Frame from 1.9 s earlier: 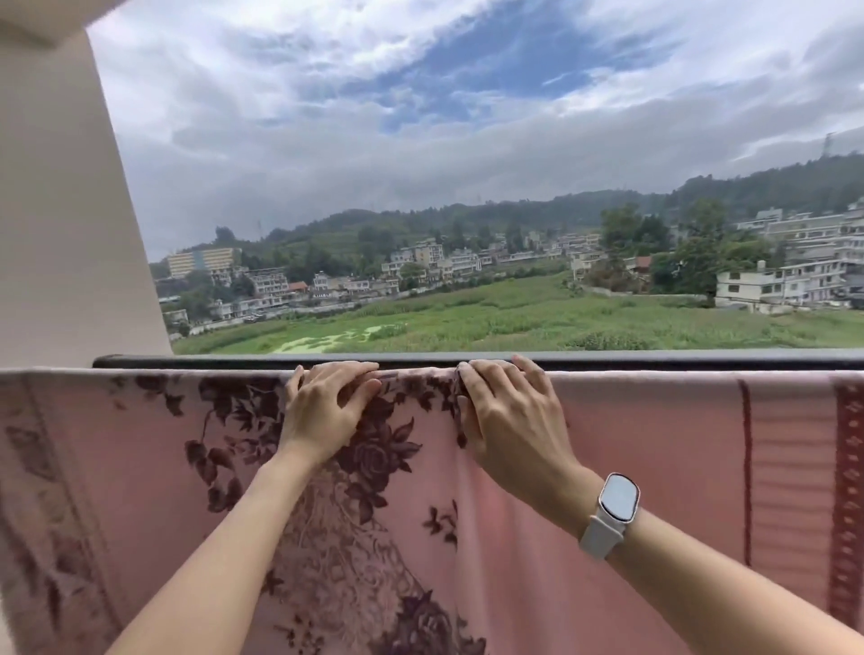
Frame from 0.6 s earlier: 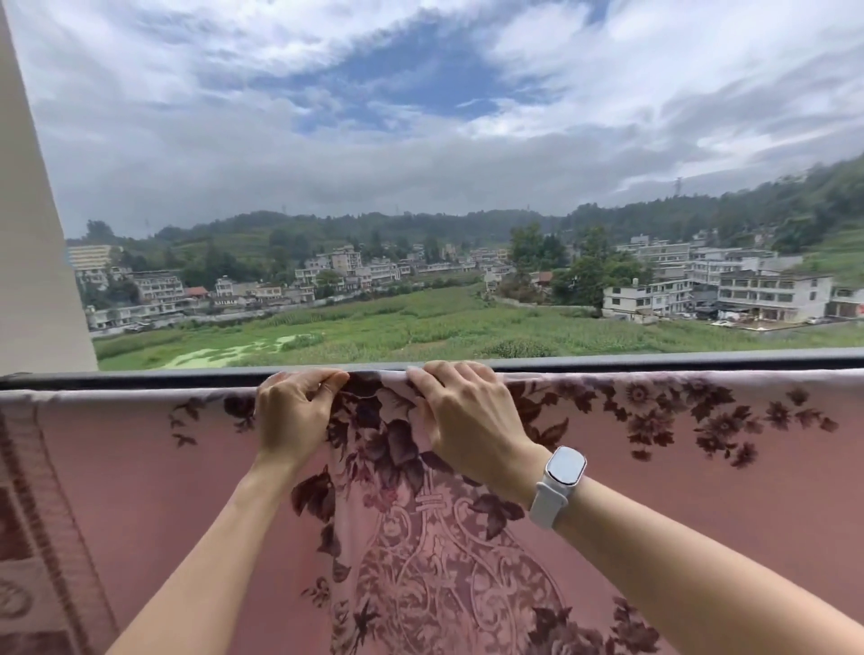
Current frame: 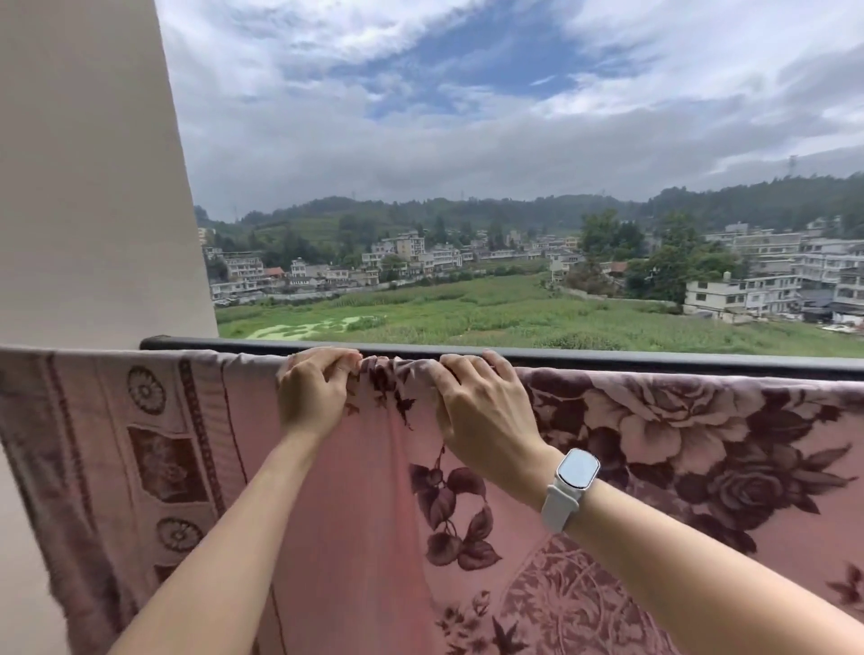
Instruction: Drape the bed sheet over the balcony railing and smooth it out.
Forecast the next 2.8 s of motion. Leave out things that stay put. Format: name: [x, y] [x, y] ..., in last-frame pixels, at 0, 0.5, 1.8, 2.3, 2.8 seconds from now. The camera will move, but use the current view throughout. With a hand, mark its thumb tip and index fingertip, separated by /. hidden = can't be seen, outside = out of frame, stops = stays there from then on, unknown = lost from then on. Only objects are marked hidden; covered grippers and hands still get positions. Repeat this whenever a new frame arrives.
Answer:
pink floral bed sheet: [513, 527] [342, 486] [144, 449] [89, 426] [16, 440]
left hand: [353, 353]/[356, 352] [261, 347]/[265, 347] [34, 347]/[47, 343] outside outside
right hand: [441, 396]/[435, 365] [314, 368]/[308, 361] [60, 357]/[84, 355] outside/[18, 340] outside/[3, 342]

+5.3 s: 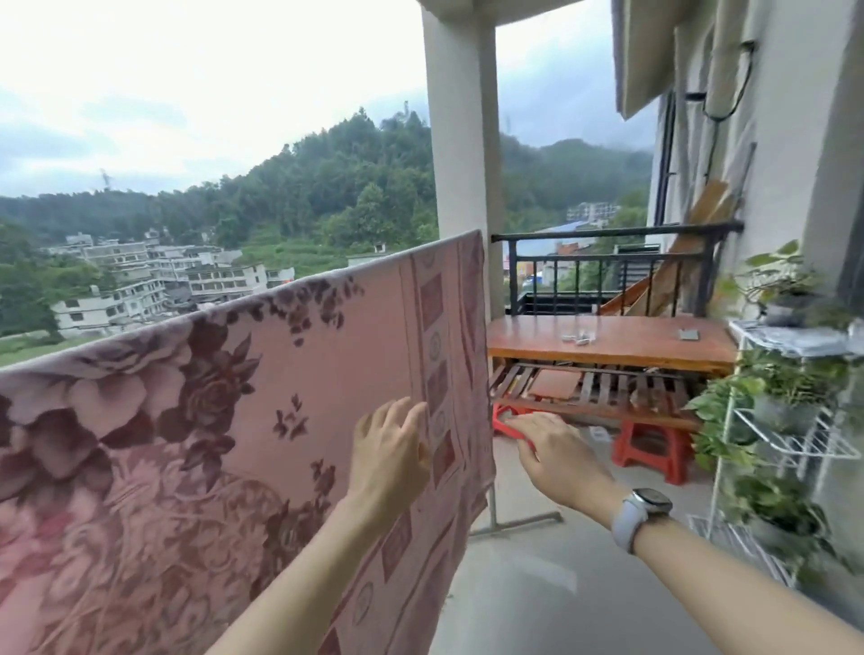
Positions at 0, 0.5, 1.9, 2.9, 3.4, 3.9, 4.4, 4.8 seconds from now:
pink floral bed sheet: [250, 459] [250, 459] [472, 287] [503, 270] [503, 272] [487, 281] [479, 286] [439, 511]
left hand: [420, 438]/[422, 396] [493, 309]/[497, 294] [481, 281]/[475, 279] [489, 285]/[488, 283] [491, 288]/[489, 287] [491, 307]/[495, 310] [497, 306]/[497, 305] [501, 335]/[490, 332]
right hand: [519, 437]/[502, 419] [549, 320]/[539, 316] [473, 274]/[474, 280] [468, 274]/[467, 276] [473, 274]/[474, 272] [484, 299]/[481, 299] [477, 294]/[478, 297] [498, 323]/[490, 322]

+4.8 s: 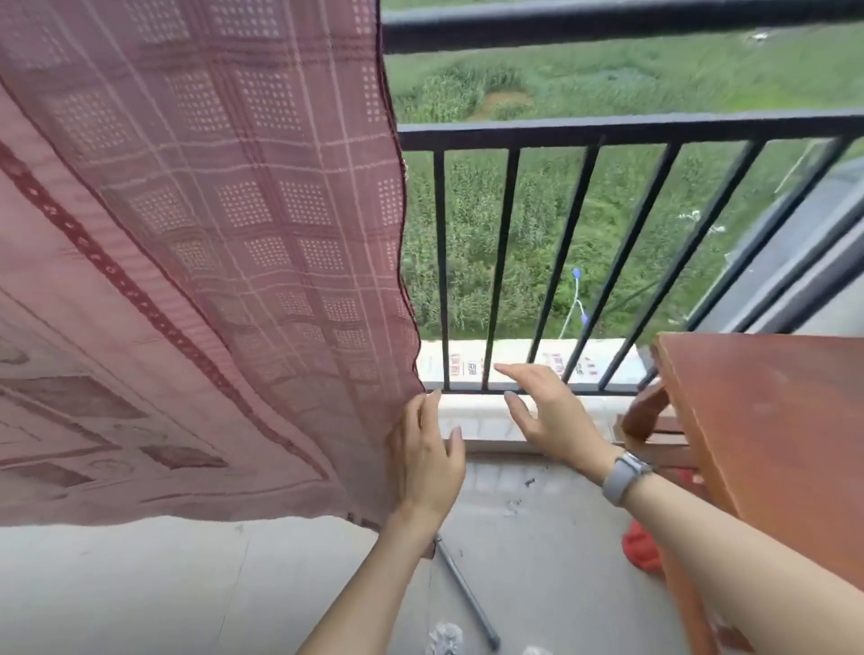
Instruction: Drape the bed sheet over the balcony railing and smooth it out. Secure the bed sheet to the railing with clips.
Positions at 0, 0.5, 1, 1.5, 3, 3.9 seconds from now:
pink floral bed sheet: [189, 277] [189, 277] [189, 277] [189, 277] [49, 295] [64, 288]
white plastic clip: hidden outside outside [700, 490] [471, 285] [476, 218]
left hand: [453, 427]/[437, 392] [724, 577]/[739, 547] outside/[848, 654] [607, 472]/[605, 438] [366, 177]/[377, 200] [387, 167]/[398, 228]
right hand: [508, 396]/[497, 369] outside outside [674, 486]/[676, 461] [434, 297]/[423, 294] [477, 230]/[480, 193]

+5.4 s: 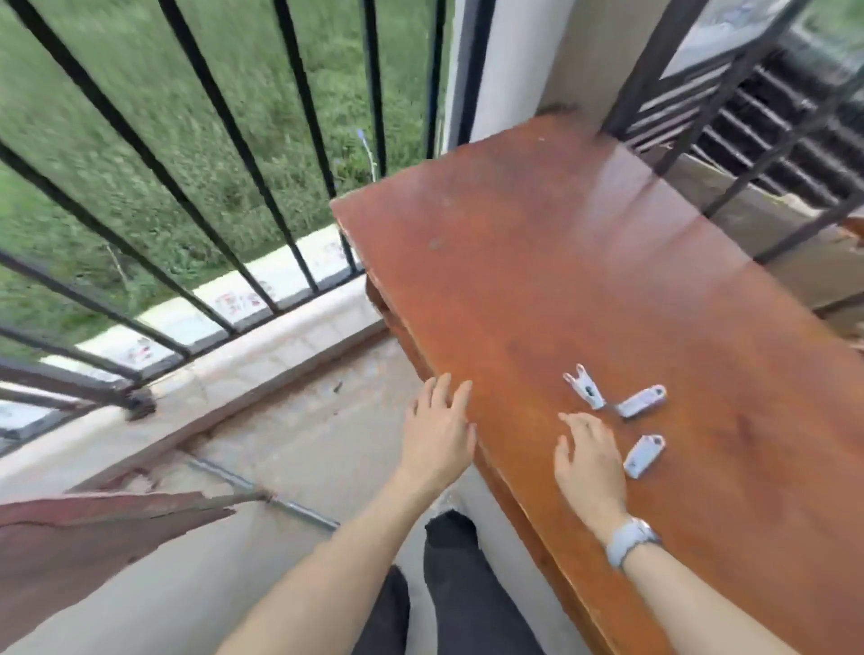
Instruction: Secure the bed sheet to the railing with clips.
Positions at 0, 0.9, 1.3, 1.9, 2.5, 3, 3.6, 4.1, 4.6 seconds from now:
pink floral bed sheet: [74, 554] [74, 554] outside outside outside outside outside outside outside
white plastic clip: [585, 388] [325, 388] outside outside outside [18, 474] outside outside outside
left hand: [470, 417]/[464, 375] [212, 474]/[190, 465] outside outside outside outside outside outside [73, 563]/[57, 539]
right hand: [565, 443]/[562, 420] [325, 400]/[328, 383] outside outside outside [1, 498]/outside outside outside [179, 473]/[160, 455]

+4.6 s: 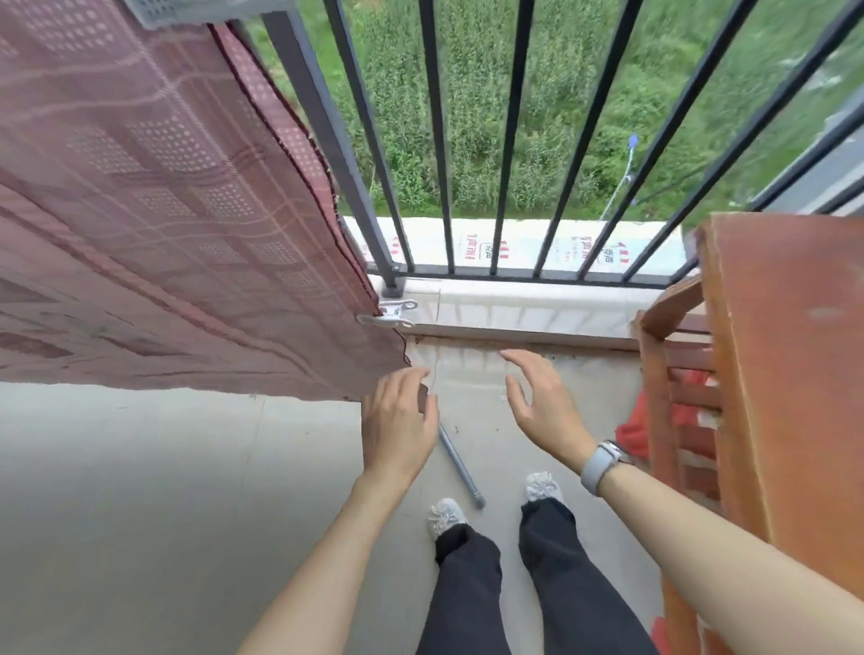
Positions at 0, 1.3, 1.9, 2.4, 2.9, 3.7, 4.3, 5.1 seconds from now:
pink floral bed sheet: [162, 223] [162, 223] [162, 223] [162, 223] [162, 223] [162, 223] [162, 223] outside
white plastic clip: hidden [823, 520] [54, 528] outside outside outside outside outside
left hand: [428, 395]/[424, 370] [707, 476]/[705, 443] [44, 544]/[22, 544] outside outside outside outside outside
right hand: [510, 380]/[501, 356] [834, 513]/[829, 512] [74, 510]/[70, 487] outside outside outside outside outside

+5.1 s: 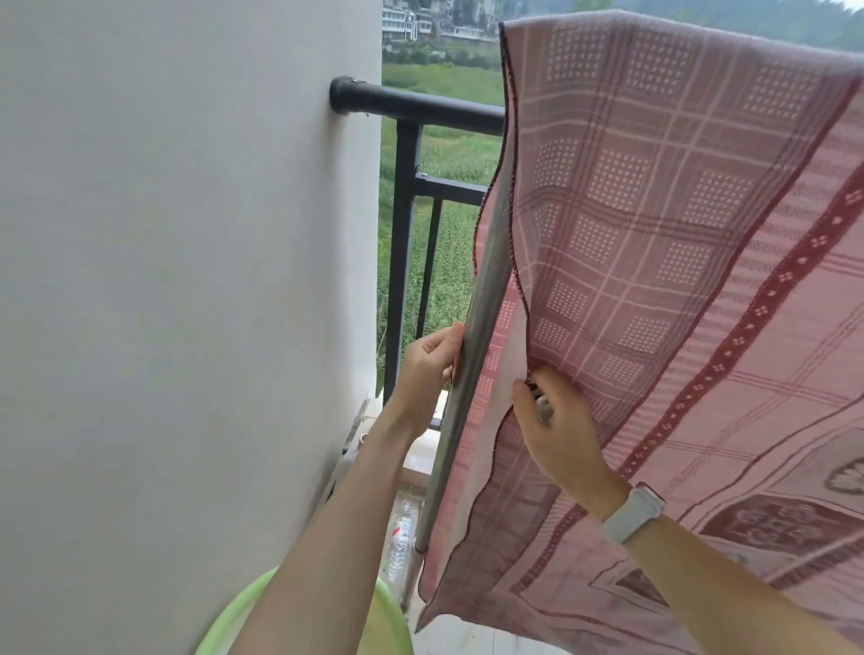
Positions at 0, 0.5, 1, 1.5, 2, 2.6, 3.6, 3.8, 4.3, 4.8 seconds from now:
pink floral bed sheet: [682, 338] [660, 343] [661, 335] [664, 367] [657, 377] outside stops
white plastic clip: [540, 401] [483, 411] [512, 396] [439, 300] [443, 337] [457, 332] hidden hidden hidden hidden
left hand: [466, 324]/[484, 352] [441, 333]/[462, 345] [445, 346]/[455, 344] [429, 346]/[434, 343] [424, 354]/[431, 350] [596, 435]/[571, 392] outside outside unknown
right hand: [514, 381]/[527, 408] [458, 381]/[458, 386] [485, 400]/[472, 373] [424, 329]/[408, 272] [405, 332]/[425, 307] [717, 434]/[691, 404] outside unknown

